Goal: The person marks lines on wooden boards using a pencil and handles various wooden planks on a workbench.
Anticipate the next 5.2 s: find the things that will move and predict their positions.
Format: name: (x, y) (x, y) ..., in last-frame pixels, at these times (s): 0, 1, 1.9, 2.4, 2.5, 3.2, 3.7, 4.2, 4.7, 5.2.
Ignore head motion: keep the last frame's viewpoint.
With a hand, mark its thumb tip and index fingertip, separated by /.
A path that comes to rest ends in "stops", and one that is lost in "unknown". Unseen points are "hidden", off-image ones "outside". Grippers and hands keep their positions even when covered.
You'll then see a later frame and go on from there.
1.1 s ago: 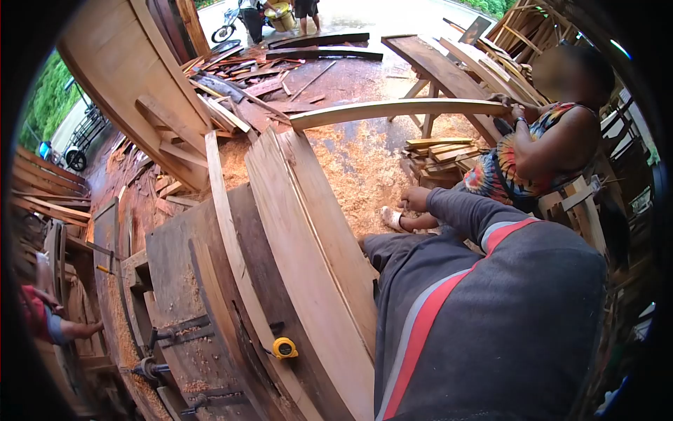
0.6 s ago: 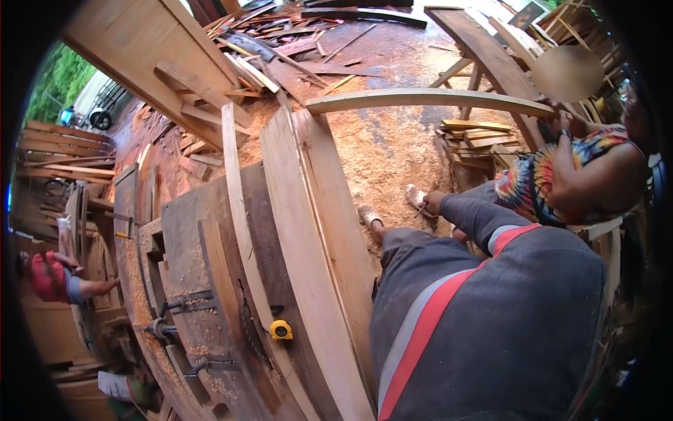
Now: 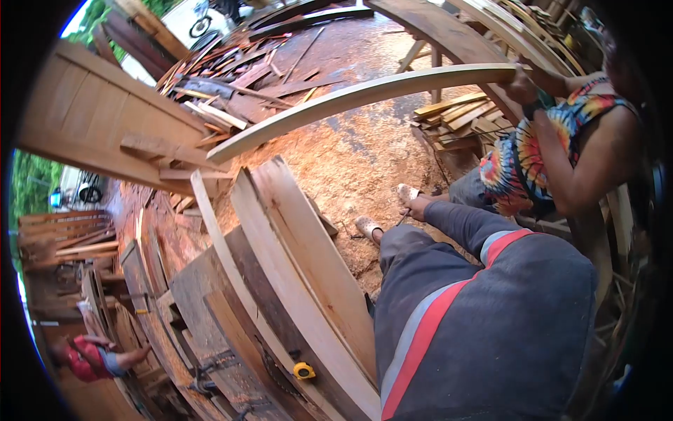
pale yellow wooden plank: (357, 93) (334, 135) (282, 262) (280, 260) (281, 262) (273, 292) (272, 299) (286, 291) (286, 306) (277, 293)
metal try square: hidden (242, 407) outside outside outside outside outside outside outside (285, 415)
dark pencil: (404, 216) hidden (224, 251) (220, 261) (221, 261) (221, 274) (218, 273) (224, 269) (222, 276) hidden
left hand: (267, 398)/(247, 399) (296, 413)/(277, 414) outside outside outside outside (337, 420)/outside (334, 418)/(314, 420) (335, 417)/(315, 418) (331, 410)/(310, 411)
right hand: (400, 212)/(404, 213) (365, 127)/(362, 118) (220, 287)/(221, 282) (219, 293)/(218, 289) (219, 294)/(219, 289) (221, 303)/(223, 299) (224, 310)/(219, 302) (231, 309)/(220, 303) (237, 311)/(224, 311) (230, 292)/(217, 290)

